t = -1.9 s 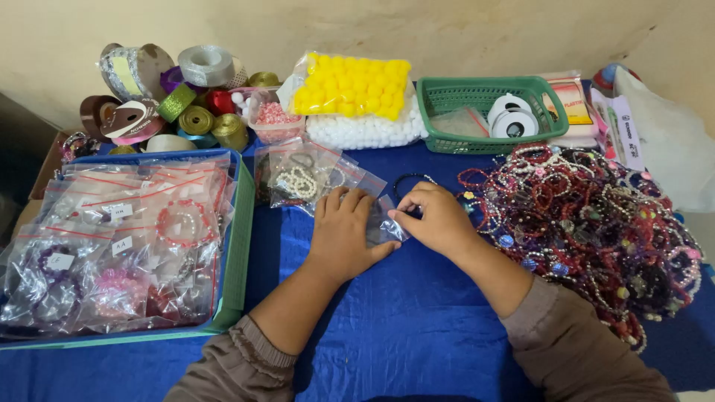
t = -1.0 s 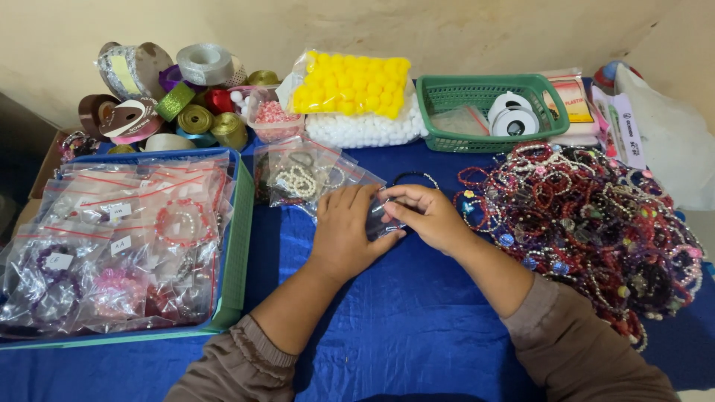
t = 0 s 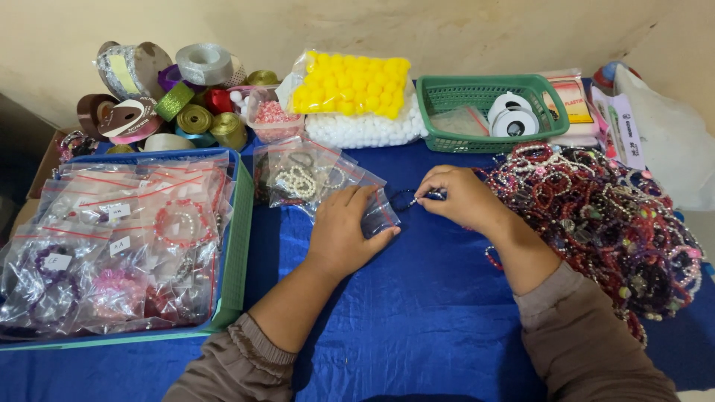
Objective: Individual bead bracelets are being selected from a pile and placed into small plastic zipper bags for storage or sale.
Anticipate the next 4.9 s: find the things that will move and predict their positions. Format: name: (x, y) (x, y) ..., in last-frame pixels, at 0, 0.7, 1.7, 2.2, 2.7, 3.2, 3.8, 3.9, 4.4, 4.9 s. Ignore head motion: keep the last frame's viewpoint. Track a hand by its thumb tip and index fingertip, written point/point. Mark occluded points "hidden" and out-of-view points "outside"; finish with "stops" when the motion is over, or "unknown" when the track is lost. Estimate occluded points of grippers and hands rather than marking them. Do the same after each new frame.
black and white bead bracelet: (411, 200) (404, 209) (384, 220) (381, 225) (390, 245) (382, 250) (381, 252) (381, 252) (388, 245) (395, 250)
small clear zipper bag: (377, 217) (378, 220) (378, 217) (380, 216) (389, 237) (382, 241) (381, 243) (381, 243) (388, 236) (395, 241)
left hand: (395, 232)/(375, 186) (399, 238)/(381, 189) (397, 232)/(380, 188) (390, 218)/(365, 171) (382, 207)/(385, 203) stops
right hand: (421, 205)/(419, 198) (405, 219)/(401, 210) (391, 208)/(387, 204) (408, 192)/(404, 186) (402, 199)/(394, 186) (396, 201)/(395, 183) (395, 205)/(401, 185) (395, 205)/(403, 185) (397, 202)/(404, 172) (394, 209)/(403, 176)

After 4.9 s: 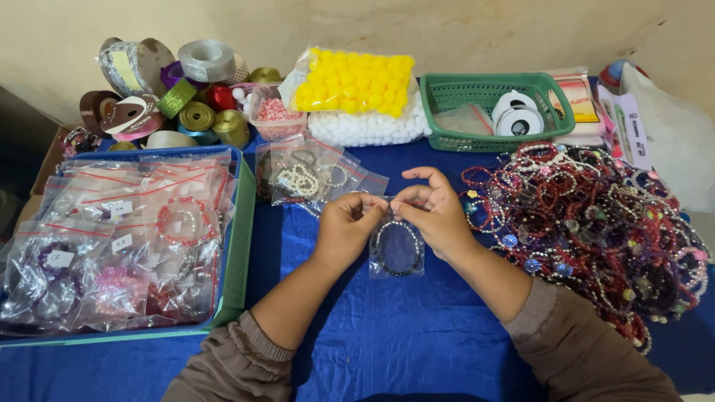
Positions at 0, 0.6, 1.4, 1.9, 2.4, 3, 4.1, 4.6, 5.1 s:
black and white bead bracelet: (397, 248) (403, 245) (410, 246) (390, 246) (381, 248) (382, 247) (395, 225) (370, 190) (325, 165)
small clear zipper bag: (397, 239) (402, 237) (409, 239) (390, 238) (381, 239) (382, 239) (394, 215) (370, 182) (325, 160)
left hand: (382, 207)/(386, 206) (381, 206)/(384, 206) (387, 209)/(388, 210) (385, 207)/(386, 206) (388, 208)/(386, 209) (383, 206)/(385, 204) (384, 215)/(380, 186) (357, 192)/(342, 154) (322, 188)/(305, 151)
right hand: (396, 207)/(405, 174) (397, 206)/(409, 166) (395, 206)/(408, 168) (395, 206)/(406, 167) (395, 207)/(403, 169) (400, 200)/(407, 164) (415, 184)/(419, 161) (394, 198)/(405, 188) (346, 172)/(342, 163)

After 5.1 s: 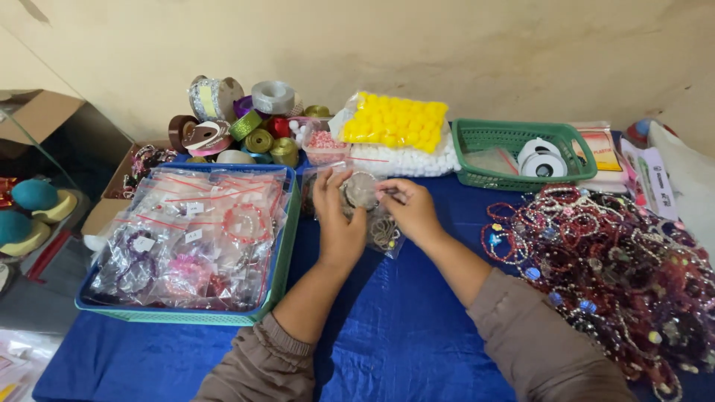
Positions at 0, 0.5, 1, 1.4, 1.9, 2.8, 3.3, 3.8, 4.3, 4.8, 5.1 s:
small clear zipper bag: hidden hidden hidden hidden hidden hidden hidden (504, 159) (508, 156) (507, 146) (478, 162)
zipper bag with pale bead bracelet: (382, 232) (383, 225) (382, 201) (383, 200) hidden hidden hidden hidden hidden hidden hidden
left hand: (358, 207)/(347, 173) (391, 235)/(365, 189) (383, 219)/(387, 193) (399, 226)/(388, 194) (473, 181)/(467, 166) (494, 165)/(493, 157) (490, 162)/(492, 158) (489, 151)/(488, 151) (493, 142)/(493, 143) (488, 132)/(488, 131) (450, 152)/(456, 154)
right hand: (379, 197)/(376, 188) (388, 203)/(380, 192) (401, 199)/(396, 188) (403, 210)/(401, 200) (512, 166)/(515, 159) (513, 166)/(506, 155) (515, 163)/(508, 156) (517, 164)/(513, 154) (521, 157)/(524, 155) (524, 146)/(521, 142) (502, 162)/(491, 156)

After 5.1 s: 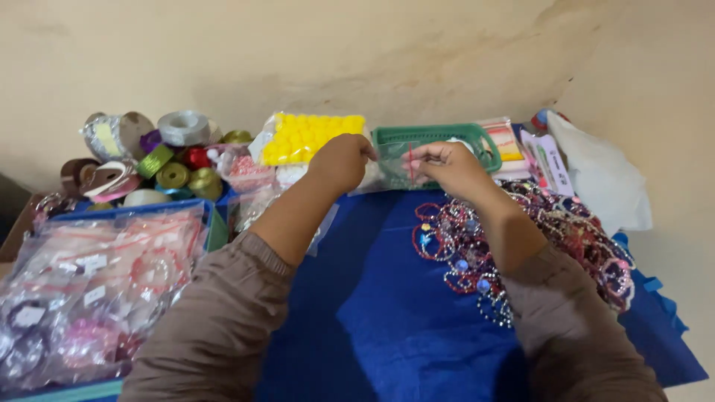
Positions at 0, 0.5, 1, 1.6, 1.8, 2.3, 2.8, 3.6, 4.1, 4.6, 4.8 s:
small clear zipper bag: (392, 165) (349, 242) (346, 258) (340, 262) (341, 265) (340, 269) (346, 273) stops
left hand: (365, 160)/(371, 160) (320, 243)/(321, 215) (337, 260)/(335, 245) (345, 256)/(333, 234) (340, 256)/(332, 233) (338, 257)/(336, 238) (344, 261)/(340, 235) stops
right hand: (413, 163)/(404, 159) (371, 240)/(364, 230) (358, 254)/(356, 240) (350, 266)/(353, 250) (350, 268)/(354, 252) (347, 271)/(350, 255) (350, 261)/(348, 245) stops

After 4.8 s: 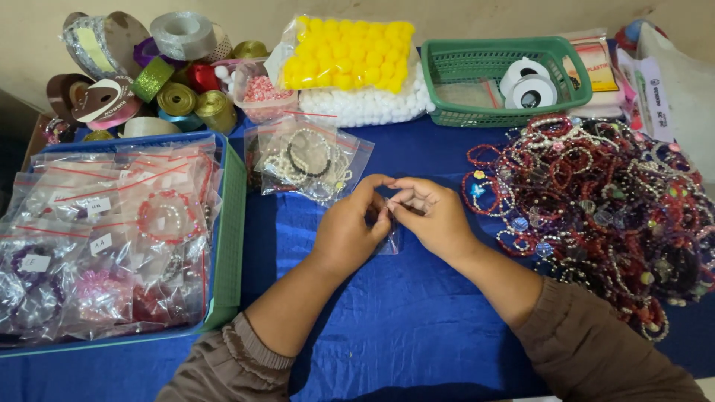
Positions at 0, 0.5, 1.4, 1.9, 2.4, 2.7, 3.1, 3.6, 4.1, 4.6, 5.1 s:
small clear zipper bag: (388, 229) (388, 225) (388, 223) (386, 217) (380, 211) (374, 206) (381, 206) (380, 207) (379, 206) (379, 202) (379, 211)
left hand: (389, 212)/(388, 183) (388, 209)/(389, 176) (383, 197)/(378, 196) (379, 190)/(375, 190) (377, 185)/(370, 185) (371, 182)/(366, 181) (385, 219)/(390, 181) (381, 212)/(384, 199) (380, 214)/(382, 198) (389, 219)/(376, 166) (391, 238)/(380, 185)
right hand: (393, 207)/(391, 186) (396, 205)/(389, 194) (397, 199)/(405, 189) (397, 199)/(391, 194) (399, 206)/(388, 205) (391, 236)/(383, 220) (391, 221)/(394, 211) (392, 226)/(392, 212) (391, 230)/(392, 218) (393, 224)/(392, 215) (404, 225)/(391, 221)

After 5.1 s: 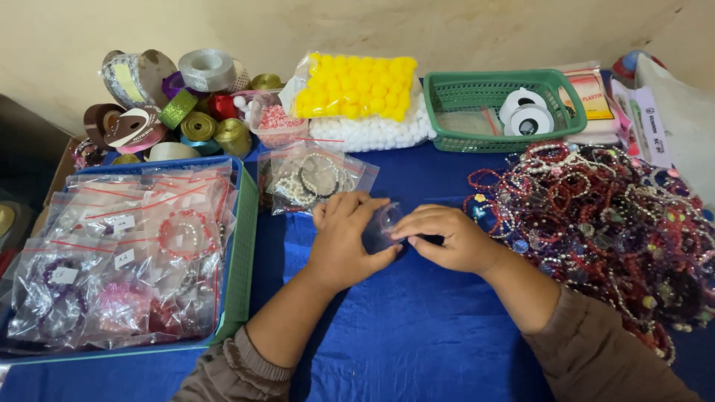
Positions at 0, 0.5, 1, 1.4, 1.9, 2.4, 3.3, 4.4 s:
small clear zipper bag: (384, 227) (391, 232) (395, 231) (394, 217) (391, 206) (389, 208) (409, 215) (397, 222)
left hand: (396, 253)/(386, 202) (403, 255)/(390, 211) (402, 254)/(397, 211) (389, 230)/(380, 210) (369, 207)/(359, 182) (358, 197)/(357, 205) (417, 228)/(408, 209) (549, 212)/(552, 201)
right hand: (409, 241)/(396, 236) (401, 249)/(390, 216) (404, 228)/(398, 217) (412, 215)/(406, 203) (420, 204)/(417, 190) (416, 212)/(411, 193) (414, 210)/(419, 201) (579, 168)/(585, 156)

